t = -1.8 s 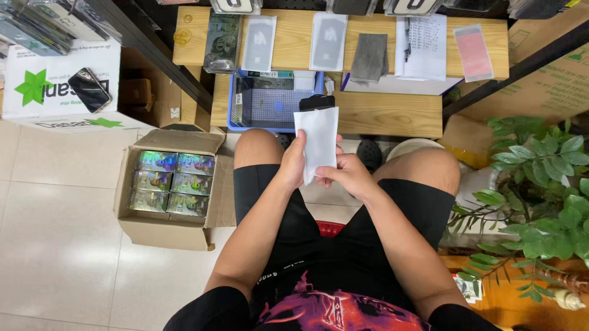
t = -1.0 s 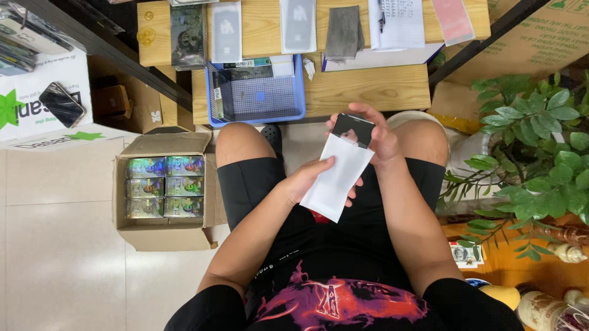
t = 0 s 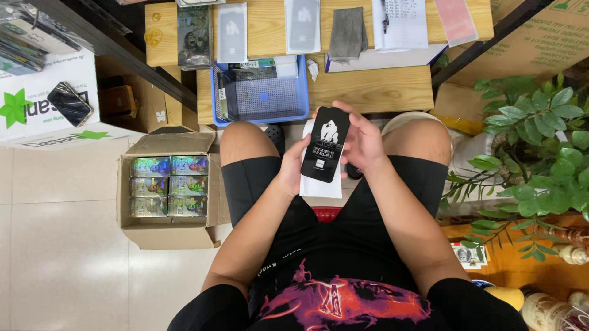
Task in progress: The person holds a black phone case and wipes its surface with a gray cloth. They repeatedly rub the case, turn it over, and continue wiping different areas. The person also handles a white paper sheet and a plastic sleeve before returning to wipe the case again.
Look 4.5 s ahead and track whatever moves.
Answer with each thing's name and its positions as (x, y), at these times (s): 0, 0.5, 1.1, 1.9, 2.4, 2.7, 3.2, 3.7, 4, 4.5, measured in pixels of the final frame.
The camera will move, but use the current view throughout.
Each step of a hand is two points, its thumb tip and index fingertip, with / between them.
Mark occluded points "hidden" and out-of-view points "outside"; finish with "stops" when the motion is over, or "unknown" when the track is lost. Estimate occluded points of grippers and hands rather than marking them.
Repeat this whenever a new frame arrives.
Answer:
black screen protector with gorilla print: (326, 144) (319, 146) (304, 136) (304, 140) (312, 143) (303, 134) (322, 150) (320, 146) (319, 139) (323, 75)
white paper sleeve: (322, 161) (318, 152) (301, 141) (302, 142) (309, 147) (301, 140) (319, 153) (317, 150) (316, 144) (321, 80)
left hand: (314, 130)/(343, 140) (307, 126)/(334, 131) (290, 117)/(315, 119) (291, 120)/(318, 127) (300, 126)/(321, 130) (287, 118)/(315, 122) (312, 132)/(333, 138) (309, 126)/(330, 130) (304, 118)/(330, 121) (306, 54)/(336, 57)
right hand: (353, 114)/(340, 100) (343, 128)/(338, 94) (304, 163)/(297, 130) (305, 171)/(292, 142) (324, 166)/(318, 123) (303, 195)/(285, 169) (321, 156)/(309, 124) (315, 151)/(309, 114) (329, 133)/(329, 96) (324, 70)/(319, 20)

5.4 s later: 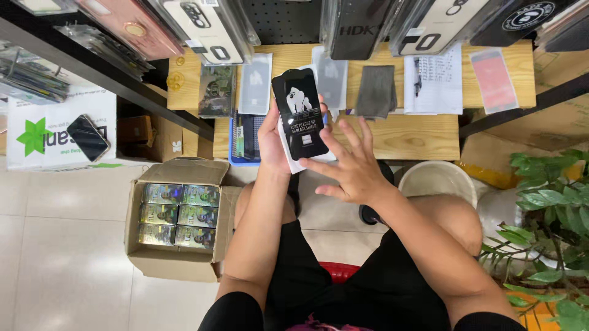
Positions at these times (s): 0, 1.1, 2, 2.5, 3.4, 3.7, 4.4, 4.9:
black screen protector with gorilla print: (300, 114) (293, 114) (303, 119) (333, 135) (349, 141) (349, 137) (334, 142) (312, 127)
white paper sleeve: (303, 119) (298, 119) (307, 125) (334, 141) (341, 143) (341, 141) (324, 144) (300, 132)
left hand: (276, 101)/(310, 92) (260, 101)/(306, 89) (272, 108)/(320, 100) (310, 116)/(348, 127) (343, 133)/(357, 123) (346, 134)/(355, 122) (325, 118)/(332, 111) (303, 108)/(308, 101)
right hand: (315, 192)/(299, 162) (331, 183)/(316, 149) (351, 175)/(328, 141) (372, 152)/(357, 116) (387, 127)/(372, 98) (370, 152)/(356, 113) (338, 159)/(327, 128) (316, 191)/(305, 164)

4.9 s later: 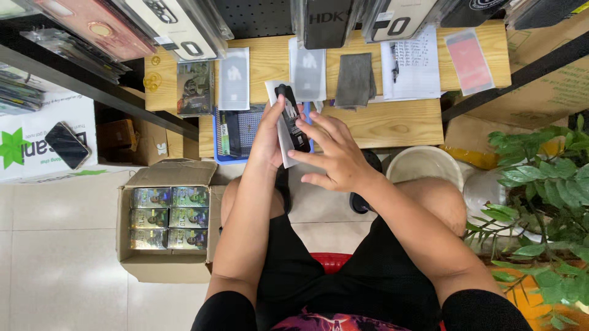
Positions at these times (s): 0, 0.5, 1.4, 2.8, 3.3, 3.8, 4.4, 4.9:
black screen protector with gorilla print: (294, 119) (287, 116) (300, 121) (320, 138) (322, 136) (322, 137) (285, 118) (315, 134)
white paper sleeve: (283, 124) (284, 121) (300, 123) (318, 138) (319, 136) (321, 136) (285, 116) (314, 131)
left hand: (283, 100)/(289, 93) (269, 98)/(293, 98) (273, 99)/(315, 100) (308, 111)/(329, 106) (301, 113)/(316, 100) (308, 113)/(323, 106) (255, 98)/(296, 94) (297, 102)/(323, 108)
right hand: (300, 182)/(288, 155) (301, 183)/(288, 157) (332, 137)/(325, 107) (334, 129)/(322, 90) (321, 139)/(308, 101) (328, 131)/(319, 93) (295, 194)/(274, 167) (329, 140)/(316, 100)

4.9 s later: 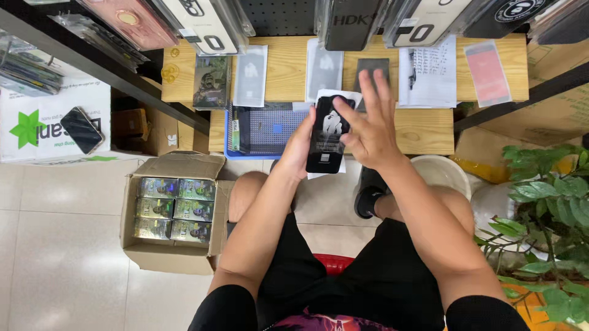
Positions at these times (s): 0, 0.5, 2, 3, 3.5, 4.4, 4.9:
black screen protector with gorilla print: (329, 134) (303, 118) (340, 137) (374, 126) (372, 127) (359, 137) (316, 129)
white paper sleeve: (329, 131) (303, 115) (338, 137) (320, 124) (328, 128) (355, 157) (319, 132)
left hand: (314, 102)/(339, 109) (277, 95)/(320, 95) (330, 109)/(349, 120) (313, 107)/(320, 96) (325, 109)/(331, 101) (340, 118)/(374, 127) (297, 114)/(328, 103)
right hand: (343, 141)/(334, 100) (304, 187)/(287, 159) (356, 132)/(350, 92) (403, 94)/(373, 78) (403, 98)/(375, 78) (391, 99)/(368, 84) (384, 85)/(389, 77)

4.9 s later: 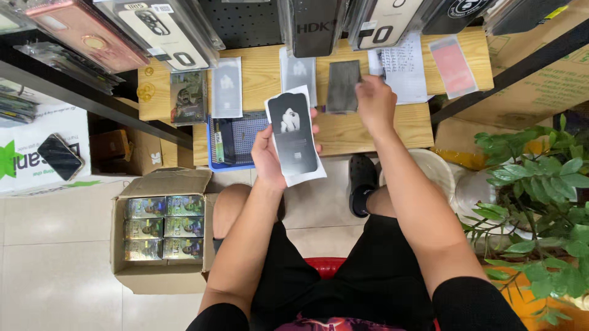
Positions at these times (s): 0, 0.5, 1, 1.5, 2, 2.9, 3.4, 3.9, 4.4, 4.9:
black screen protector with gorilla print: (293, 133) (280, 134) (284, 128) (285, 129) (304, 130) (285, 124) (301, 138) (308, 136) (319, 147) (317, 147)
white paper sleeve: (295, 136) (281, 136) (285, 130) (284, 131) (299, 127) (278, 123) (288, 133) (294, 132) (310, 146) (311, 147)
gray cloth: (343, 86) (337, 95) (321, 114) (316, 126) (309, 105) (300, 146) (308, 125) (331, 123) (330, 114) (313, 122)
left hand: (272, 121)/(302, 107) (258, 123)/(289, 108) (261, 115)/(296, 104) (267, 115)/(293, 103) (288, 116)/(307, 107) (272, 111)/(285, 96) (283, 135)/(293, 117) (291, 130)/(302, 114) (308, 128)/(310, 108) (308, 127)/(312, 111)
right hand: (357, 85)/(361, 77) (342, 98)/(361, 82) (343, 100)/(348, 91) (337, 116)/(353, 81) (340, 107)/(343, 95) (311, 127)/(311, 120) (313, 117)/(322, 113) (325, 112)/(331, 111) (331, 105)/(336, 102) (321, 109)/(324, 106)

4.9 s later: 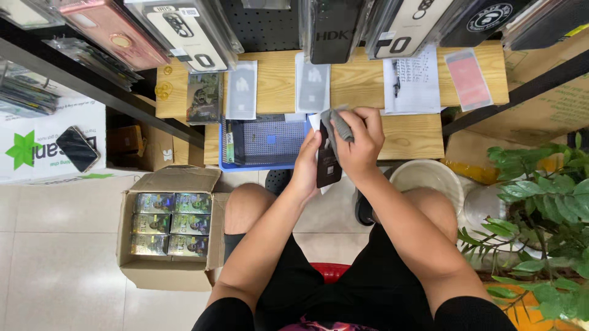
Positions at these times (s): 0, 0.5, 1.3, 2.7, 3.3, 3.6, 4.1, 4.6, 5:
black screen protector with gorilla print: (328, 153) (292, 127) (299, 123) (300, 123) (331, 155) (330, 154) (324, 142) (323, 140) (285, 120)
white paper sleeve: (322, 152) (290, 121) (294, 121) (294, 121) (325, 152) (324, 149) (314, 133) (316, 143) (283, 120)
gray cloth: (337, 127) (303, 166) (310, 135) (306, 159) (341, 130) (338, 131) (330, 130) (343, 121) (317, 149)
left hand: (320, 132)/(325, 117) (268, 111)/(308, 103) (276, 106)/(302, 97) (281, 116)/(291, 98) (322, 131)/(325, 113) (325, 132)/(323, 114) (314, 130)/(316, 113) (306, 127)/(315, 113) (259, 107)/(284, 96)
right hand: (336, 115)/(339, 112) (300, 158)/(298, 158) (301, 155)/(287, 151) (298, 151)/(301, 145) (338, 110)/(343, 107) (333, 118)/(339, 115) (322, 125)/(329, 122) (340, 112)/(345, 109) (320, 144)/(314, 139)

